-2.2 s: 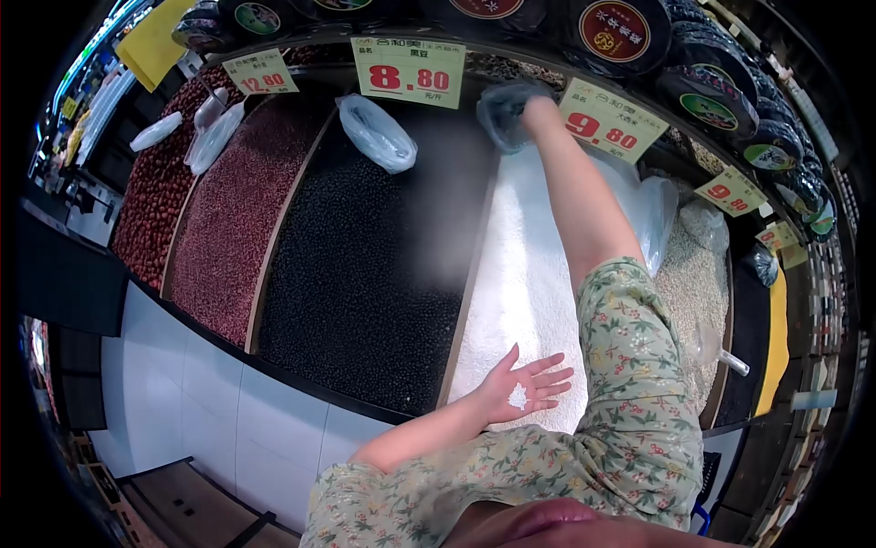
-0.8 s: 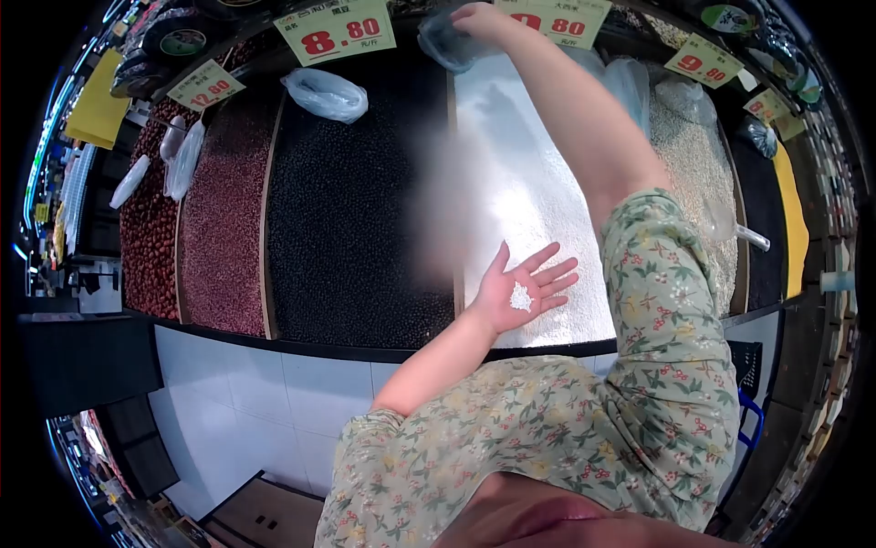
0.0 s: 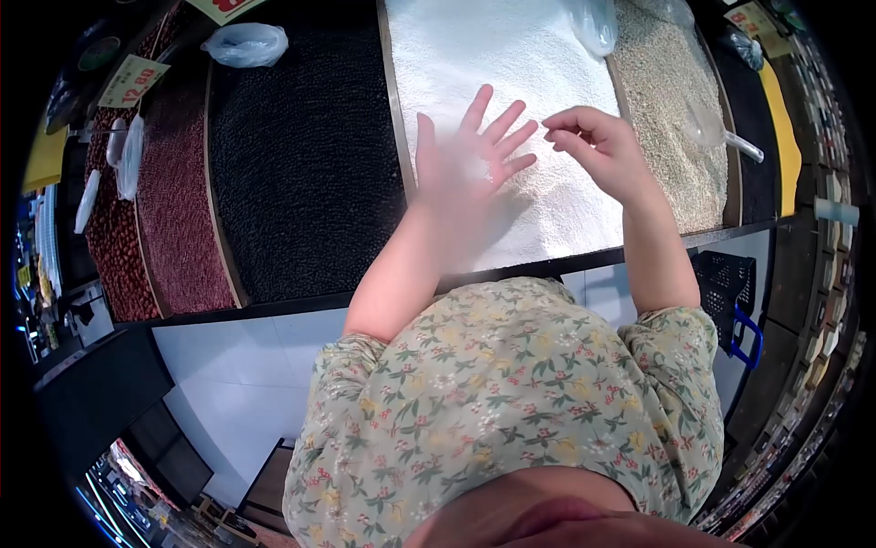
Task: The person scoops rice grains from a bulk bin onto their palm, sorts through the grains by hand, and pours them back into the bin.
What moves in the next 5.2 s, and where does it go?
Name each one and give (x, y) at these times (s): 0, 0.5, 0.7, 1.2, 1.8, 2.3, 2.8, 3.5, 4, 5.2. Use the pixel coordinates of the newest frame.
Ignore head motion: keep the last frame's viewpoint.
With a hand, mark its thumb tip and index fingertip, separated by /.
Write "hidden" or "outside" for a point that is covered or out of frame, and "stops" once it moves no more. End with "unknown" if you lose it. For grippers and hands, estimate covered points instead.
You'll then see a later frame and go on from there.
handful of white rice grains: (475, 169) (506, 167) (511, 163) (525, 160) (522, 162) (518, 169) (513, 159) (517, 165) (520, 169) hidden
left hand: (424, 112)/(495, 90) (465, 111)/(533, 95) (469, 108)/(537, 92) (476, 106)/(546, 87) (473, 114)/(540, 97) (477, 120)/(540, 110) (468, 116)/(531, 99) unknown
right hand: (553, 135)/(544, 122) (585, 192)/(581, 179) (579, 178)/(577, 167) (560, 161)/(561, 153) (554, 163)/(557, 156) (560, 164)/(564, 160) (558, 160)/(554, 151) (553, 160)/(550, 150) (545, 154)/(537, 145) (542, 173)/(541, 165)

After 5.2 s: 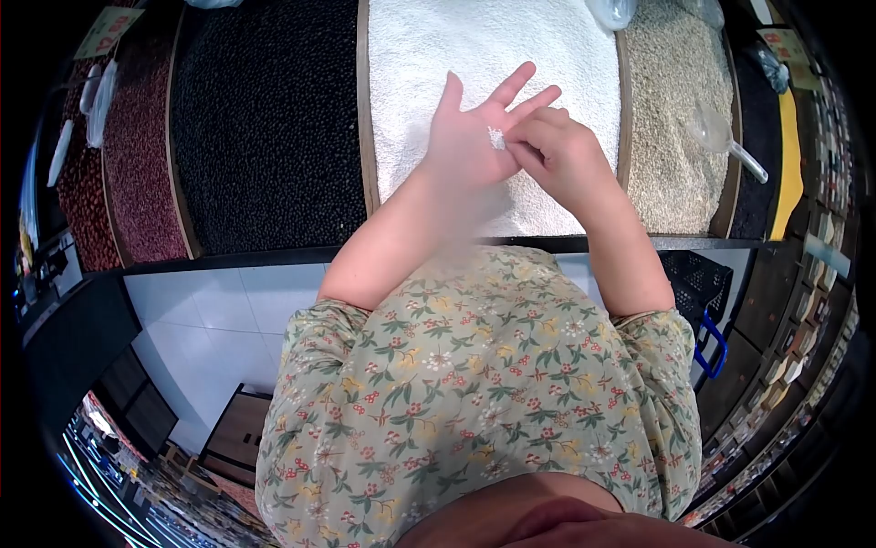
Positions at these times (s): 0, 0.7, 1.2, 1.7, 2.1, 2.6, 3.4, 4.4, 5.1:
handful of white rice grains: hidden hidden hidden hidden hidden hidden hidden (540, 77) (514, 77)
right hand: (516, 145)/(516, 136) (518, 151)/(518, 140) (541, 123)/(540, 121) outside outside outside (613, 180)/(605, 185) (593, 171)/(587, 173) (582, 148)/(579, 147)

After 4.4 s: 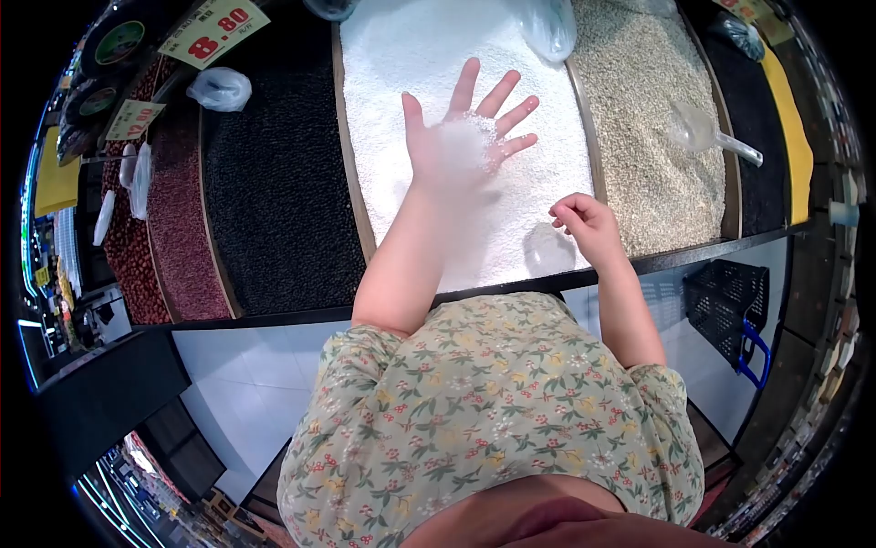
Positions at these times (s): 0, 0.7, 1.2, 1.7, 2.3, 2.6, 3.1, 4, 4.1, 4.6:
handful of white rice grains: (465, 140) (459, 141) (462, 139) (460, 138) (458, 136) (459, 139) (464, 149) (469, 151) (475, 155) (482, 163)
right hand: (557, 207)/(553, 211) (540, 188)/(539, 188) (545, 187)/(544, 186) (543, 186)/(543, 185) (541, 176)/(541, 175) (525, 154)/(525, 150) (492, 145)/(491, 135) (512, 133)/(510, 124) (509, 128)/(504, 120) (480, 134)/(471, 128)

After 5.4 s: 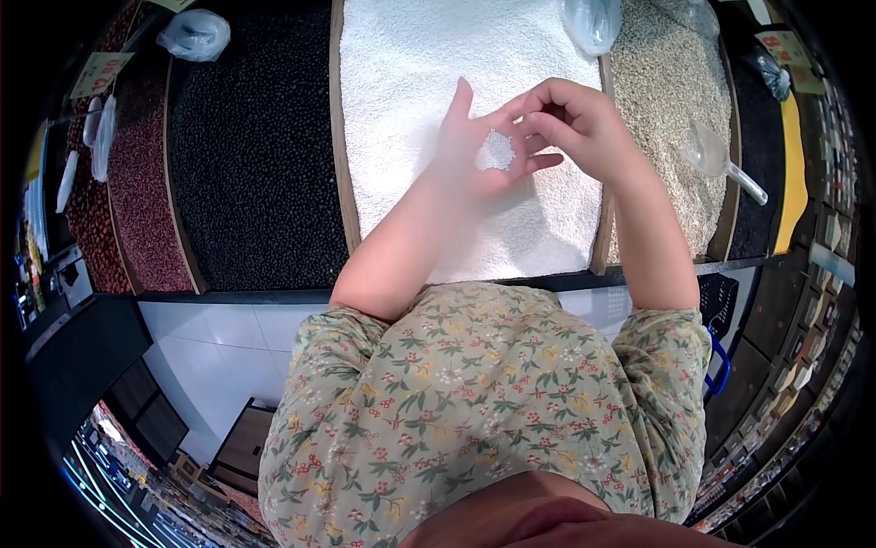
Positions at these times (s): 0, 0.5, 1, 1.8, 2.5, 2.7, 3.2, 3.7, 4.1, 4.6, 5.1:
handful of white rice grains: (495, 151) (485, 142) (490, 145) (497, 158) (460, 184) (450, 178) (438, 155) (480, 166) (458, 154) (453, 155) (450, 147)
left hand: (459, 81)/(548, 98) (445, 77)/(528, 74) (452, 76)/(543, 88) (511, 108)/(523, 118) (435, 107)/(515, 116) (422, 105)/(502, 110) (382, 96)/(465, 70) (427, 90)/(522, 80) (406, 95)/(491, 76) (402, 91)/(482, 73) (397, 87)/(480, 65)
right hand: (527, 122)/(526, 120) (555, 125)/(554, 123) (531, 121)/(525, 118) (515, 142)/(506, 133) outside outside (466, 60)/(454, 54) (509, 164)/(509, 155) (518, 151)/(518, 139) (528, 144)/(524, 135) (503, 147)/(498, 141)

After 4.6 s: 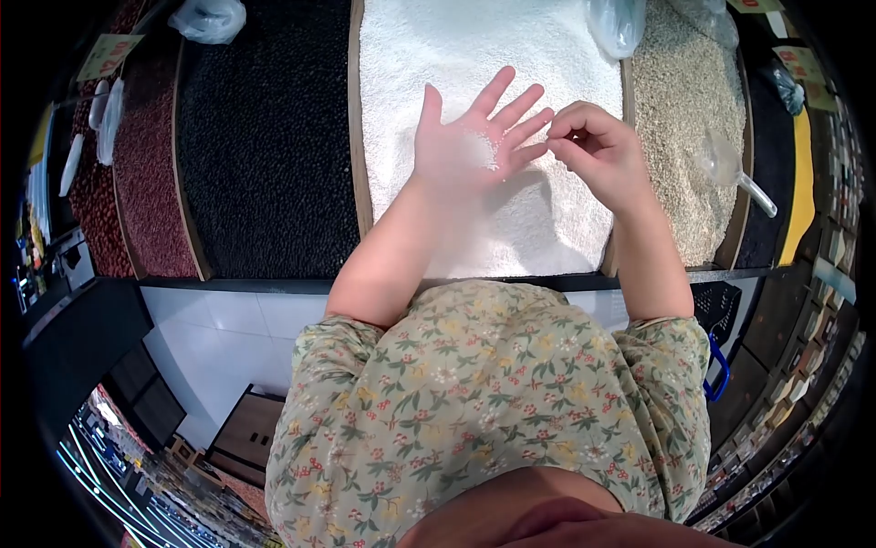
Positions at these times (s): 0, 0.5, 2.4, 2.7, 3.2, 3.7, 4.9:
handful of white rice grains: (475, 151) (472, 142) (438, 163) (441, 164) (474, 170) (482, 179) (474, 159)
left hand: (426, 83)/(507, 69) (420, 79)/(506, 61) (375, 111)/(451, 78) (381, 111)/(454, 76) (420, 109)/(505, 82) (424, 111)/(516, 91) (414, 104)/(493, 80)
right hand: (553, 144)/(550, 135) (527, 146)/(522, 139) outside (515, 58)/(501, 45) (518, 181)/(516, 171) (511, 183)/(511, 174) (529, 156)/(523, 150)

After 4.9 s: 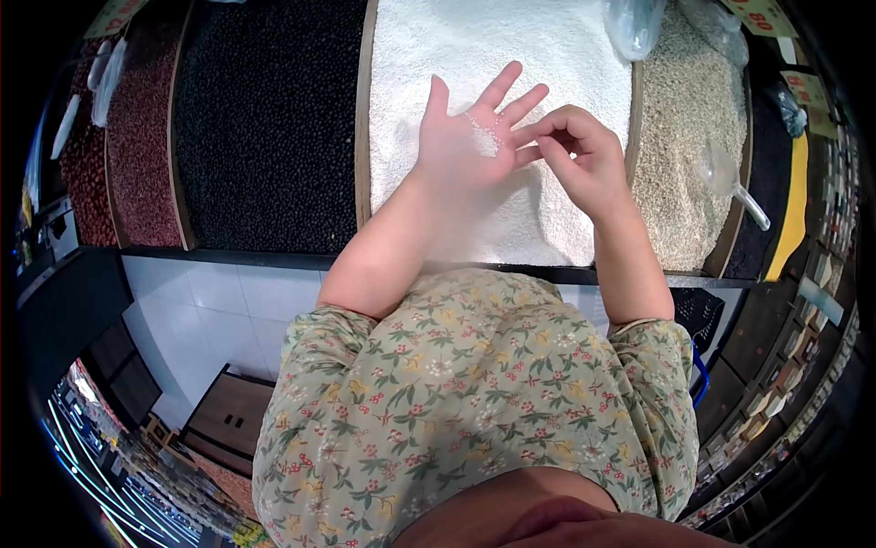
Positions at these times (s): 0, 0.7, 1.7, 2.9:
right hand: (542, 141)/(537, 133) (524, 144)/(526, 132) (517, 151)/(515, 137) (503, 155)/(503, 146)

